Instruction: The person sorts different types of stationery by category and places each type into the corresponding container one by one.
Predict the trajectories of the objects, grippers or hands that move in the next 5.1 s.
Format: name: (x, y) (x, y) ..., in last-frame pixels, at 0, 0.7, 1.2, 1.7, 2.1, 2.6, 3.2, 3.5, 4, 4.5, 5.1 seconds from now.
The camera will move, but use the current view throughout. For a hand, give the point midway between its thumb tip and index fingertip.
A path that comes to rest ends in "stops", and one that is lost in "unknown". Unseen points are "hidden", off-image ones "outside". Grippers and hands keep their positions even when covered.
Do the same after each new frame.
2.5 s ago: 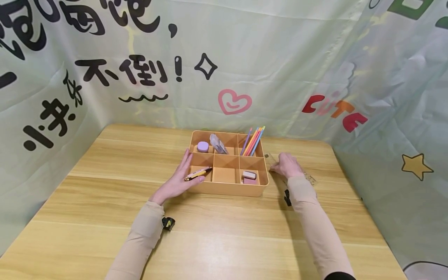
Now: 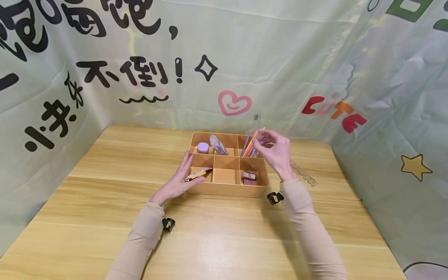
clear plastic ruler with dark logo: (255, 136) (231, 144) (226, 155) (225, 160) (223, 164) (221, 169) stops
right hand: (260, 138) (236, 144) (229, 154) (228, 161) (229, 166) (227, 168) (262, 150) (285, 151) (298, 158) (298, 159) (301, 161)

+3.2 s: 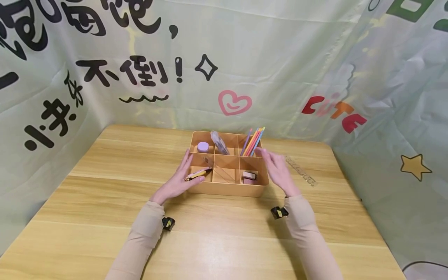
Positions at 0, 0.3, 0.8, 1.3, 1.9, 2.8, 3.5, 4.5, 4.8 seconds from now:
clear plastic stencil ruler: (300, 170) (300, 170) (300, 170) (300, 170) (294, 166) (293, 166) (292, 164) (289, 151) (287, 141)
right hand: (262, 149) (284, 150) (298, 157) (298, 159) (301, 161) (300, 168) (301, 170) (296, 148) (293, 138)

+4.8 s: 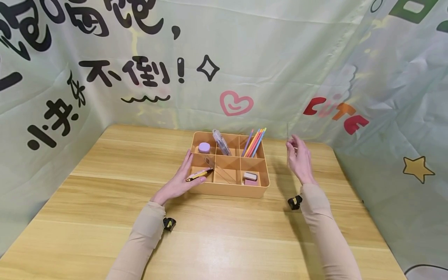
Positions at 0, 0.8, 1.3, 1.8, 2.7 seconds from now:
clear plastic stencil ruler: (288, 142) (267, 138) (250, 142) (237, 154) (220, 170)
right hand: (295, 139) (268, 133) (250, 137) (239, 147) (236, 155)

